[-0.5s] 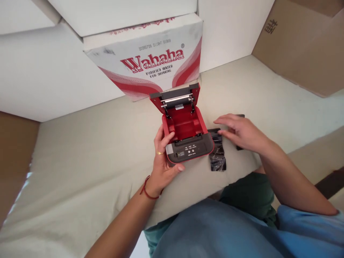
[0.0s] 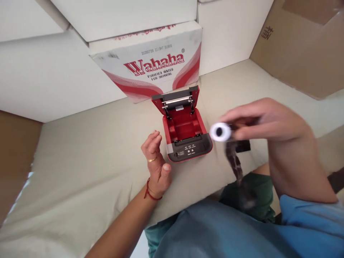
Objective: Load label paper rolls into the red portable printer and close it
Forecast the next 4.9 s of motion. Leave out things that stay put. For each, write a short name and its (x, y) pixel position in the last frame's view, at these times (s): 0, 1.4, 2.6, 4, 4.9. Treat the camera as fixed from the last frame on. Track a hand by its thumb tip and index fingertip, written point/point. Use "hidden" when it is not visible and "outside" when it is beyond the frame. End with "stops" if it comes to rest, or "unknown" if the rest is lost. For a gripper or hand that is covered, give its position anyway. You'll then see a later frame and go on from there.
black label paper roll: hidden (185, 136) (187, 148) hidden (206, 163)
black label paper roll: (243, 145) (243, 145) (243, 145) (243, 145) (236, 129)
left hand: (167, 168)/(158, 137) (185, 170)/(191, 156) (168, 149)/(147, 126) (169, 146)/(164, 123) (168, 144)/(163, 124)

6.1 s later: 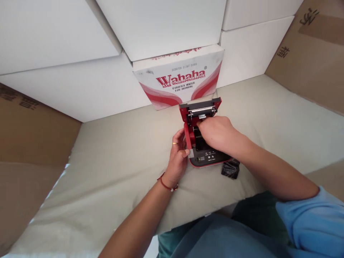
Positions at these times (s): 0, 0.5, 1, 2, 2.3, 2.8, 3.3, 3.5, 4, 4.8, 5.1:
black label paper roll: (203, 139) (203, 141) (206, 140) (209, 150) (209, 150) (209, 150) (209, 150) (209, 150) (202, 140) (203, 138) (208, 150)
left hand: (190, 149)/(185, 129) (189, 149)/(184, 130) (201, 167)/(210, 158) (194, 168)/(191, 146) (180, 157)/(183, 139) (190, 150)/(172, 124) (189, 149)/(177, 121) (193, 152)/(182, 121) stops
right hand: (203, 128)/(200, 133) (210, 156)/(201, 146) (222, 161)/(210, 146) (223, 141)/(217, 142) (224, 141)/(217, 144) (223, 170)/(212, 159) (223, 168)/(213, 161) (216, 139)/(208, 144) (203, 129)/(201, 134) (208, 132)/(200, 126) (208, 135)/(201, 133)

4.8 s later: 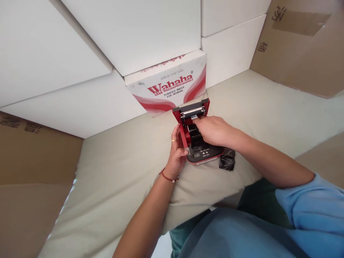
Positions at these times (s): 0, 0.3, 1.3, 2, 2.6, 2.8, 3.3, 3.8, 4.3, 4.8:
black label paper roll: (227, 159) (227, 159) (228, 148) (211, 142) (197, 136) (198, 139) (199, 138) (201, 138) (203, 148) (203, 145)
black label paper roll: (197, 137) (201, 146) (255, 124) stops
left hand: (189, 151)/(179, 124) (189, 150)/(179, 125) (188, 150)/(179, 125) (188, 148)/(179, 124) (188, 148)/(179, 124) (188, 149)/(179, 124) (200, 165)/(197, 149) (202, 162)/(210, 154) (198, 162)/(207, 152) (176, 152)/(180, 139)
right hand: (203, 130)/(195, 126) (201, 134)/(195, 132) (227, 138)/(220, 135) unknown

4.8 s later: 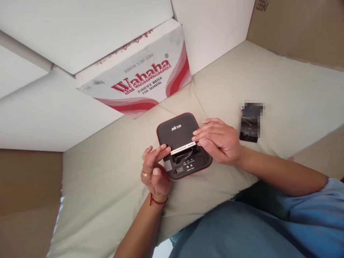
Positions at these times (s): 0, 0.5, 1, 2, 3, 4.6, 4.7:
black label paper roll: (185, 157) (185, 157) (185, 157) (186, 143) (226, 139) (225, 131) (225, 131)
black label paper roll: (250, 121) (250, 121) (250, 121) (250, 121) (250, 121) (243, 141) (219, 145)
left hand: (155, 169)/(158, 151) (169, 163)/(145, 132) (171, 160)/(149, 130) (170, 162)/(159, 129) (163, 160)/(159, 131) (171, 170)/(158, 128) (168, 167)/(158, 129)
right hand: (199, 140)/(195, 146) (199, 182)/(194, 169) (198, 192)/(198, 177) (180, 133)/(180, 137) (222, 127)/(219, 126) (230, 132)/(226, 123) (216, 137)/(210, 128)

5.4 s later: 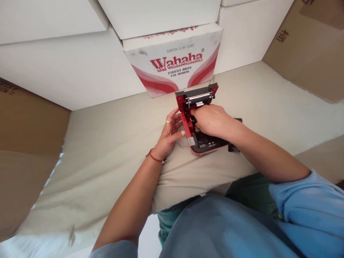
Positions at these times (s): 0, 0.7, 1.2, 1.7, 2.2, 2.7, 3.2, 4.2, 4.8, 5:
black label paper roll: (202, 128) (204, 129) (206, 127) (207, 139) (204, 139) (208, 137) stops
left hand: (185, 134)/(179, 109) (192, 144)/(193, 129) (207, 151)/(223, 144) (204, 150)/(215, 146) (203, 151)/(210, 147) (192, 148)/(192, 126) (188, 145)/(190, 125) unknown
right hand: (196, 121)/(191, 119) (216, 159)/(204, 143) (221, 70)/(206, 71) (224, 124)/(211, 125) (212, 142)/(208, 122) (213, 140)/(208, 124) (215, 141)/(208, 128) (218, 147)/(213, 144) stops

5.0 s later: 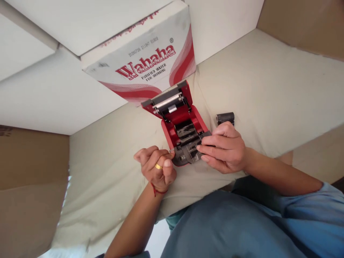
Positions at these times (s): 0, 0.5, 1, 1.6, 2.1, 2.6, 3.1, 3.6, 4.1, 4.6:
black label paper roll: (226, 120) (226, 120) (226, 120) (226, 120) (226, 120) (246, 120) (182, 130) (181, 137) (183, 140) (185, 148)
black label paper roll: (187, 138) (185, 135) (185, 134) (194, 144) (244, 126) stops
left hand: (165, 160)/(175, 158) (170, 164)/(176, 154) (184, 164)/(178, 154) (182, 164)/(176, 150) (184, 162)/(180, 146) (183, 166)/(176, 147) (188, 173)/(187, 153) (190, 159)/(194, 153) (187, 159)/(195, 156) (186, 159)/(194, 156)
right hand: (202, 158)/(195, 156) (187, 120)/(189, 128) (183, 121)/(184, 127) (195, 127)/(192, 123) (233, 108)/(226, 104) (205, 123)/(202, 113) (186, 122)/(180, 121) (179, 98)/(177, 105) (188, 105)/(181, 110) (190, 145)/(190, 134)

